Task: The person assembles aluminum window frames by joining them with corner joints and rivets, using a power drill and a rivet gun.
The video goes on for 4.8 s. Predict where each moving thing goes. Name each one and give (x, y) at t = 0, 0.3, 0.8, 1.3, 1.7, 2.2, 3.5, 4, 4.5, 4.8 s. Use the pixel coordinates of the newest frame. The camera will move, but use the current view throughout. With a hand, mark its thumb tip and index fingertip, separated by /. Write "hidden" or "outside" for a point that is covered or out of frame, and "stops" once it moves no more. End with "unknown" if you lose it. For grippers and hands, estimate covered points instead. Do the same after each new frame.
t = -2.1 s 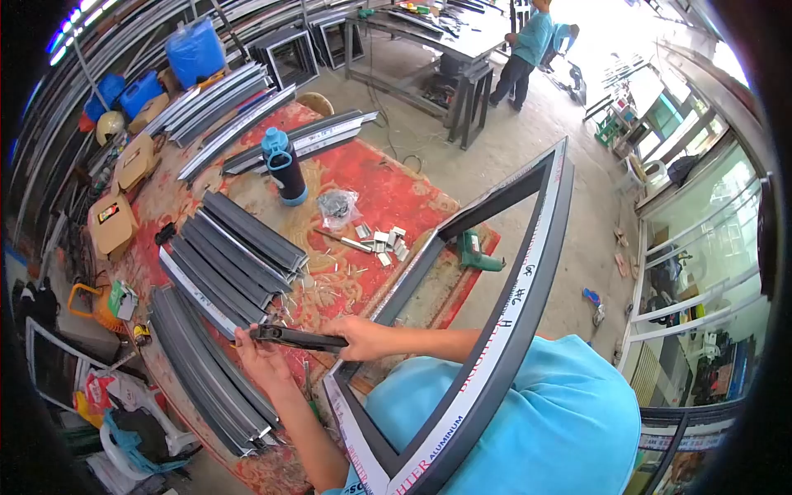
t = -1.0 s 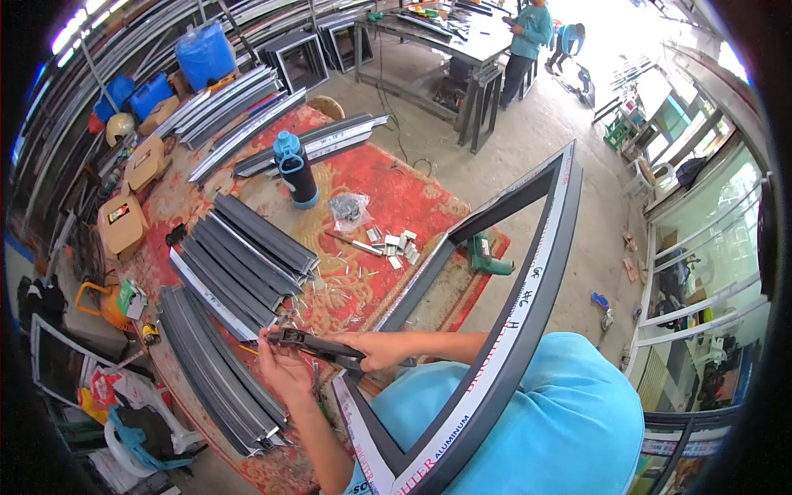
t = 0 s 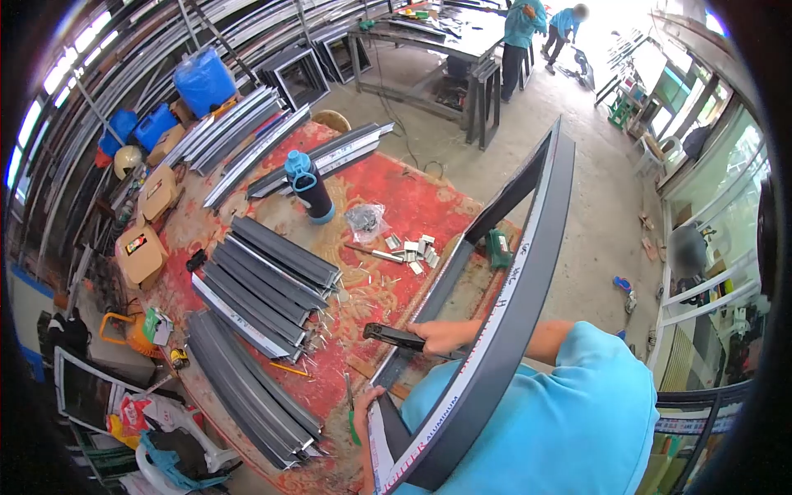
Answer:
dark gray aluminum window frame: (514, 309) (497, 324) (367, 306) (352, 287) (369, 287) (378, 297) (419, 350) (384, 339) hidden hidden
black hand rivet gun: (401, 338) (410, 337) (425, 353) (420, 372) (421, 379) (428, 389) hidden (447, 395) (476, 395) (462, 409)
left hand: (406, 400)/(374, 369) (386, 412)/(360, 390) (366, 408)/(347, 391) (355, 419)/(337, 389) (357, 426)/(327, 406) (373, 407)/(329, 410) (402, 433)/(376, 441) (378, 410)/(357, 420) unknown
right hand: (425, 355)/(408, 343) (425, 357)/(419, 341) (416, 362)/(420, 351) (413, 373)/(422, 374) (409, 374)/(419, 385) (411, 387)/(417, 390) (411, 388)/(414, 388) (412, 378)/(411, 387) (427, 385)/(427, 377) (423, 396)/(415, 388)

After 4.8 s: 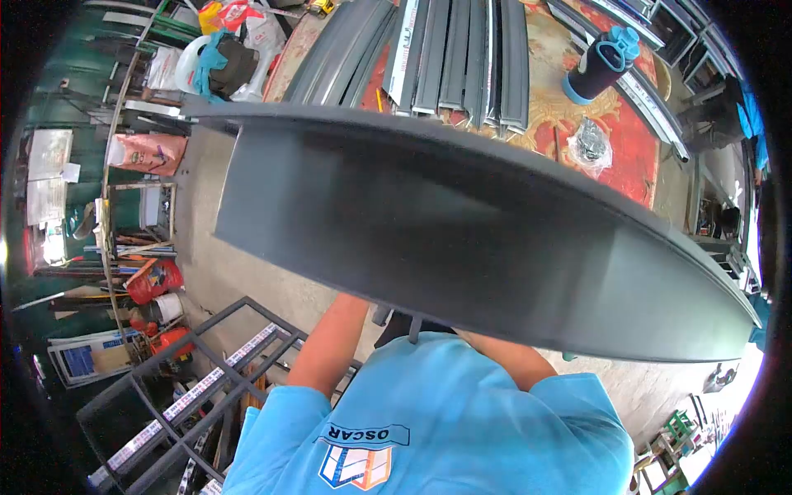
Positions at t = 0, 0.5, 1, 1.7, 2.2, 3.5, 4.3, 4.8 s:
dark gray aluminum window frame: hidden hidden hidden hidden hidden (542, 139) (572, 206) (587, 203)
black hand rivet gun: (398, 321) (398, 302) (409, 282) (400, 275) (411, 265) (493, 192) stops
right hand: (405, 272)/(413, 260) (402, 274)/(401, 269) (416, 280)/(406, 278) (404, 248)/(393, 262) (416, 280)/(402, 274) (488, 204)/(502, 183) (644, 316)/(655, 301) (653, 296)/(653, 293)

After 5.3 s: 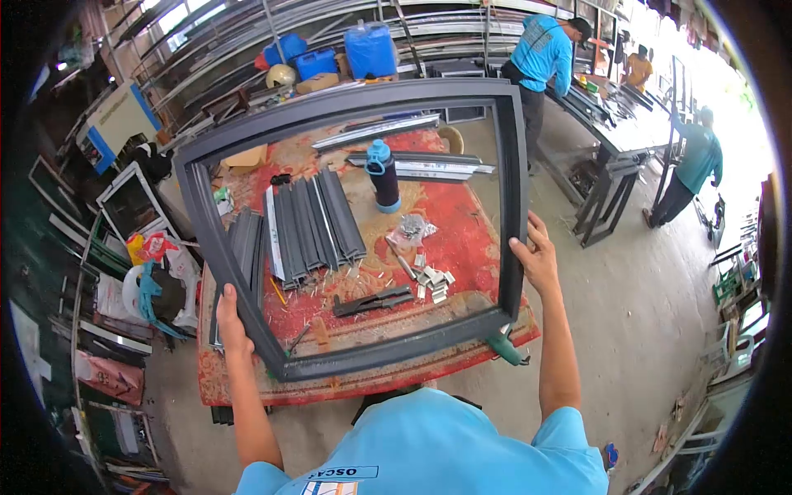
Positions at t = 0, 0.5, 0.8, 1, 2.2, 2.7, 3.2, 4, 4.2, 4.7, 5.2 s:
dark gray aluminum window frame: (365, 223) (353, 286) (340, 307) (345, 329) (232, 459) (153, 424) (142, 376) (87, 363) (105, 376) (124, 387) (148, 369)
left hand: (227, 284)/(241, 282) (229, 332)/(242, 334) (232, 348)/(248, 354) (232, 352)/(250, 358) outside/(185, 493) (133, 494)/(137, 478) (118, 430)/(121, 427) (66, 387)/(60, 372) (110, 423)/(110, 416) (113, 388)/(122, 391) (150, 376)/(156, 381)
right hand: (514, 240)/(519, 222) (503, 257)/(498, 242) (496, 263)/(493, 256) (502, 274)/(501, 267) (331, 416)/(333, 361) (207, 388)/(215, 356) (142, 393)/(143, 366) (99, 406)/(91, 398) (110, 411)/(102, 407) (169, 382)/(163, 372) (254, 392)/(259, 366)

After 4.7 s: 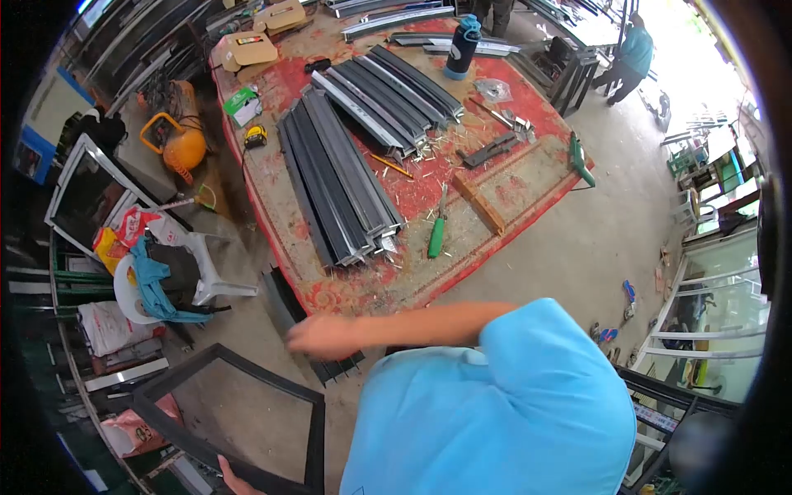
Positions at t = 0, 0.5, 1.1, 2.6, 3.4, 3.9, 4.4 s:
dark gray aluminum window frame: (235, 427) (236, 372) (262, 320) (278, 327) (289, 320) stops
left hand: (217, 444)/(223, 436) (244, 379)/(249, 383) (277, 336)/(277, 343) (284, 336)/(288, 339) (288, 326)/(285, 330) (302, 368)/(299, 371) (450, 344)/(440, 343)
right hand: (315, 353)/(296, 346) (419, 291)/(410, 256) (422, 295)/(409, 258) (423, 294)/(404, 259) (420, 298)/(410, 259) (422, 297)/(411, 259) (503, 322)/(500, 308)

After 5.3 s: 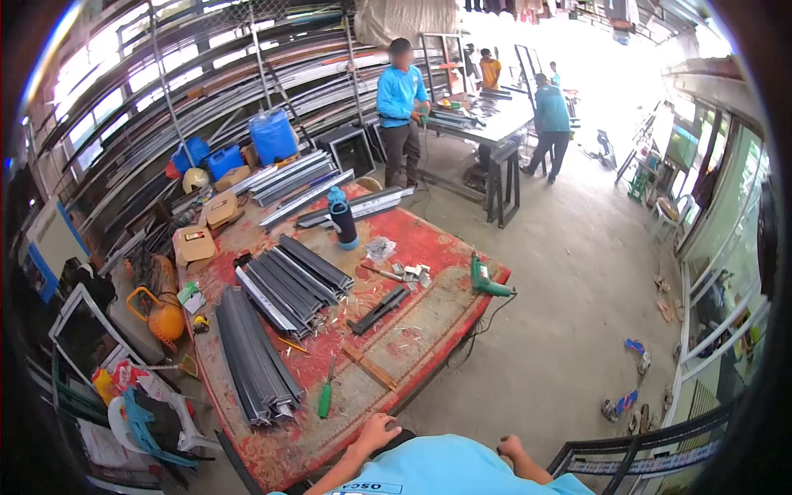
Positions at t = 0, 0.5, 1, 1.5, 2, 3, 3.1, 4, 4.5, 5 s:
wooden block: (369, 368) (369, 368) (355, 351) (353, 339) (350, 334) (350, 334) (350, 334) (342, 329) (352, 347) (355, 381)
gray aluminum profile: hidden hidden hidden hidden (241, 342) (242, 341) (234, 334) (409, 327) (438, 301) (399, 332)
left hand: (400, 429)/(394, 419) (399, 392)/(377, 381) (381, 366)/(364, 366) (377, 349)/(355, 348) (273, 346)/(252, 341) (257, 354)/(236, 357) (255, 352)/(235, 354) (365, 334)/(349, 324) (363, 351)/(354, 355) (368, 388)/(359, 393)
right hand: (495, 448)/(501, 440) (466, 399)/(468, 391) (467, 381)/(467, 376) (466, 349)/(463, 345) (463, 359)/(462, 355) (475, 378)/(473, 371) (458, 363)/(457, 357) (424, 328)/(399, 317) (454, 301)/(435, 289) (414, 327)/(394, 319)

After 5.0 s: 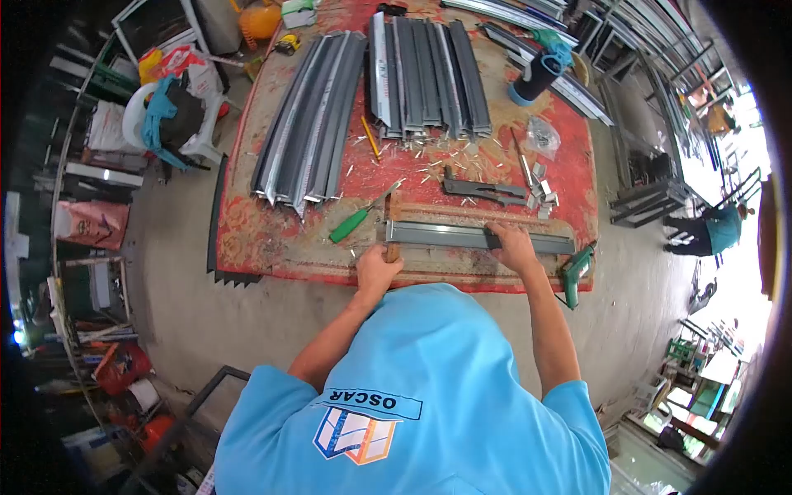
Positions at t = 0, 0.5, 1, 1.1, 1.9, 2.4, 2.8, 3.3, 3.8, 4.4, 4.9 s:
wooden block: (394, 225) (394, 229) (389, 231) (390, 232) (388, 241) (389, 222) stops
gray aluminum profile: (480, 238) (480, 237) (504, 213) (511, 210) (511, 215) (481, 221) (475, 232) stops
gray aluminum profile: hidden hidden hidden hidden hidden (391, 79) (391, 79) (391, 79) (391, 79) (388, 75) (371, 65)
metal hand file: (521, 158) (521, 158) (521, 158) (521, 158) (521, 158) (521, 158) (521, 158) (521, 158) (520, 154) (520, 153) (491, 200)
left hand: (400, 259)/(386, 252) (401, 260)/(387, 251) (399, 254)/(389, 249) (396, 253)/(388, 251) (392, 272)/(380, 265) (396, 255)/(380, 245) (398, 253)/(385, 242) (392, 260)/(377, 258) (417, 107)/(399, 102) (391, 71)/(404, 82) (389, 52)/(420, 69)
right hand: (496, 251)/(490, 223) (497, 249)/(491, 223) (513, 228)/(504, 201) (526, 220)/(519, 191) (502, 204)/(505, 219) (496, 234)/(485, 206) (489, 244)/(480, 220) (484, 240)/(484, 213) (518, 178)/(525, 170) (520, 154)/(531, 157) (521, 227)/(509, 209)

